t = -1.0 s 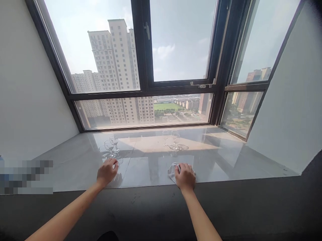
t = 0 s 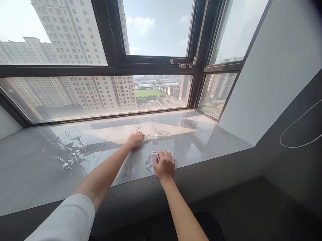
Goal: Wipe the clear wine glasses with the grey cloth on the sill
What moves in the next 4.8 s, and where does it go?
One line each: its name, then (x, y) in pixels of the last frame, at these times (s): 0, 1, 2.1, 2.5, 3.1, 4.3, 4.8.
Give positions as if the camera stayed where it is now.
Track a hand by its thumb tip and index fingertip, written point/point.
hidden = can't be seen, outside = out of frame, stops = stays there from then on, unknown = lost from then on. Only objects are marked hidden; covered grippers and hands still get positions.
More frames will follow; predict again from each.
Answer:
clear wine glass: (137, 131) (93, 137) (89, 137) stops
clear wine glass: (155, 132) (155, 132) (154, 131) (151, 131) (87, 145) (85, 146) (82, 149)
left hand: (143, 135)/(142, 133) (103, 142)/(100, 141) (158, 141)/(158, 135) (155, 140)/(153, 139) (103, 154)/(100, 153) (102, 156)/(97, 151) (139, 142)/(140, 137)

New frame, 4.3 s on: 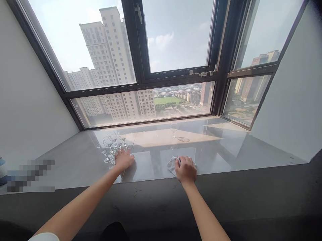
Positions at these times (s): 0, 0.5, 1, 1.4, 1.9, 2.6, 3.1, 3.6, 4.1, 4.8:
clear wine glass: (174, 132) (174, 132) (175, 131) (166, 137) (122, 153) (111, 153) (109, 153) stops
left hand: (132, 155)/(128, 151) (161, 146)/(162, 141) (179, 140)/(177, 135) (169, 150)/(169, 144) (134, 168)/(135, 160) (123, 162)/(122, 157) (123, 162)/(122, 157) (122, 162)/(122, 157) (122, 162)/(122, 161) (119, 162)/(119, 160)

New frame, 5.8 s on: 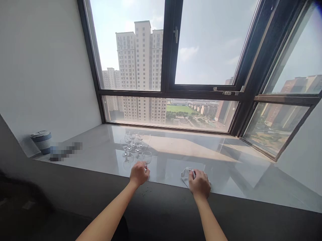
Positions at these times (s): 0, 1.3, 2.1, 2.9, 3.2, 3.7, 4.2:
grey cloth: (187, 176) (142, 153) (150, 152) (145, 156) (147, 156) (148, 158) (147, 164)
left hand: (146, 169)/(147, 170) (146, 169)/(146, 168) (147, 169)/(149, 163) (147, 169)/(147, 171) (147, 169)/(148, 169) (147, 169)/(148, 169) (142, 161)/(143, 166)
right hand: (192, 173)/(193, 173) (147, 155)/(144, 142) (134, 160)/(142, 144) (145, 147)/(144, 141) (153, 140)/(150, 140) (155, 150)/(154, 149) (154, 158)/(154, 154)

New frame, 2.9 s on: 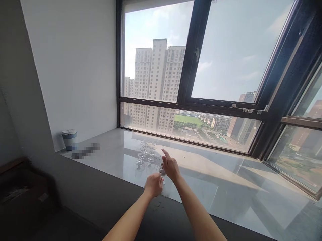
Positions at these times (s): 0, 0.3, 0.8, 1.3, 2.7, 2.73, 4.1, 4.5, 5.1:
grey cloth: (163, 166) (165, 165) (164, 168) (162, 174) (166, 175) (166, 175) (166, 175) (166, 175) (174, 179)
clear wine glass: (162, 169) (164, 169) (163, 170) (160, 171) (178, 150) (182, 150) (206, 155) (208, 158) (208, 158)
left hand: (162, 179)/(161, 181) (162, 180)/(162, 180) (162, 179)/(162, 179) (157, 170)/(157, 175) (161, 173)/(158, 167) (161, 173)/(159, 168) (160, 174)/(159, 174) stops
right hand: (163, 156)/(162, 150) (172, 150)/(169, 149) (172, 160)/(170, 159) (170, 169)/(169, 164) (173, 152)/(183, 146) (176, 152)/(186, 146) (200, 155)/(212, 154) (178, 165)/(182, 156) (179, 187)/(181, 174)

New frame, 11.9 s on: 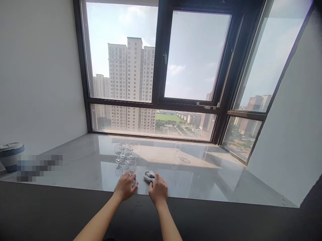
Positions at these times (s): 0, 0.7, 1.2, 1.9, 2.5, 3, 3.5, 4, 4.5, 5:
grey cloth: (149, 177) (149, 177) (149, 177) (149, 177) (149, 178) (149, 177) (150, 177) (132, 159) (126, 164) (126, 165)
left hand: (137, 182)/(135, 180) (136, 182)/(135, 180) (137, 182)/(135, 180) (137, 182)/(135, 180) (137, 182)/(135, 181) (137, 182)/(135, 181) (138, 184)/(138, 180) (140, 186)/(142, 177) (140, 187)/(142, 178) (139, 187)/(143, 173)
right hand: (153, 182)/(155, 172) (153, 182)/(155, 173) (153, 182)/(155, 173) (153, 182)/(155, 173) (153, 182)/(154, 173) (153, 182)/(155, 173) (156, 180)/(157, 172) (140, 160)/(137, 149) (129, 164)/(128, 151) (124, 168)/(128, 150)

